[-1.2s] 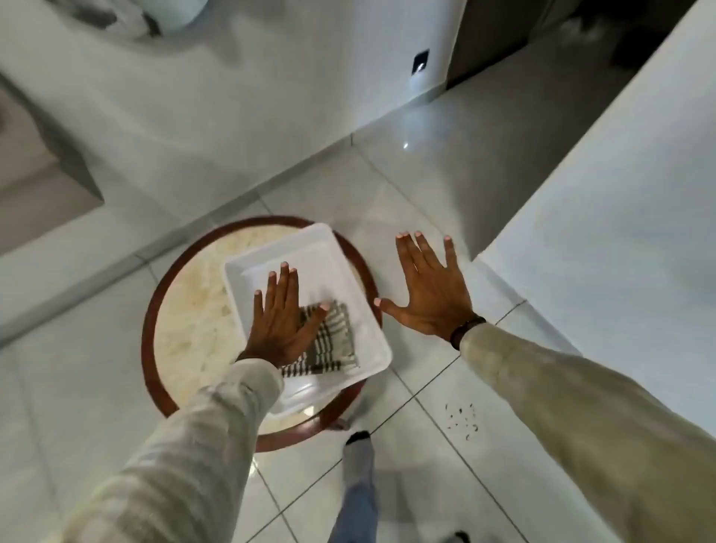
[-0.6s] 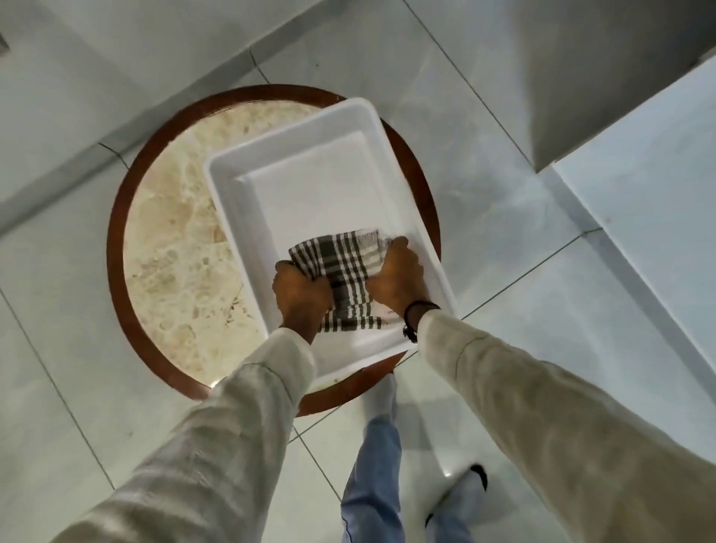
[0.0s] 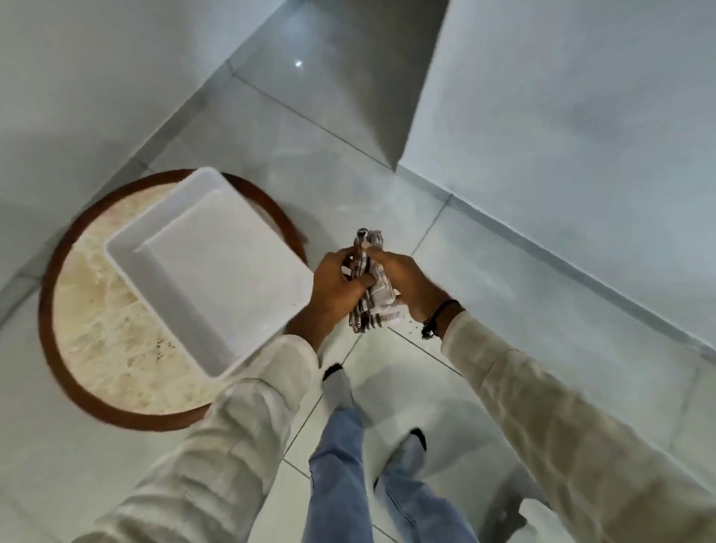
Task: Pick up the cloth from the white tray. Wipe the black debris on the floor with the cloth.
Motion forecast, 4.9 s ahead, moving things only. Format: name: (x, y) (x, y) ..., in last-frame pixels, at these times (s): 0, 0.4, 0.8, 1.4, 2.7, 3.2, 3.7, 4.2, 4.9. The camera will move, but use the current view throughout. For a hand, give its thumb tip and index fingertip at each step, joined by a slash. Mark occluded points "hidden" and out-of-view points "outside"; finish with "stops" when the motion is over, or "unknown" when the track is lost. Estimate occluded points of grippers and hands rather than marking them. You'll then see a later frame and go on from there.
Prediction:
black and white checkered cloth: (368, 282) (456, 335) (444, 336) (441, 333) (417, 338) (427, 336) (434, 329) (430, 329) (413, 308)
left hand: (375, 275)/(363, 254) (416, 327)/(419, 312) (388, 319)/(383, 302) stops
right hand: (363, 246)/(355, 263) (457, 328)/(454, 329) (441, 334)/(444, 331) (430, 330)/(440, 317) (408, 340)/(409, 324) (417, 339)/(417, 323) (424, 331)/(427, 315) (421, 332)/(422, 316) (404, 311)/(404, 295)

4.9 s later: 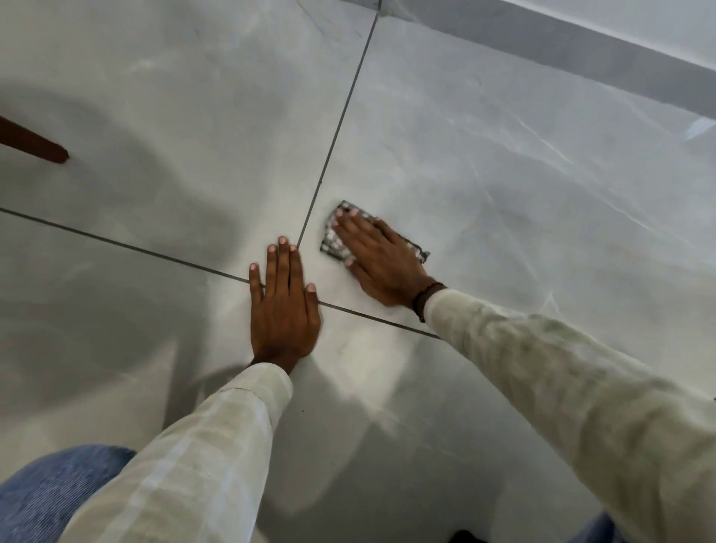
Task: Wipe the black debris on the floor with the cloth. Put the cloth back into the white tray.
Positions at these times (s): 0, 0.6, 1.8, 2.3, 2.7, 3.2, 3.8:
black and white checkered cloth: (369, 243) (420, 282) (425, 307) (447, 305) hidden hidden hidden
left hand: (305, 288)/(286, 248) (301, 291)/(282, 252) (386, 285)/(371, 291) (405, 298)/(390, 286) unknown
right hand: (350, 257)/(339, 221) (396, 284)/(410, 248) (463, 273)/(459, 286) (479, 294)/(481, 300) unknown

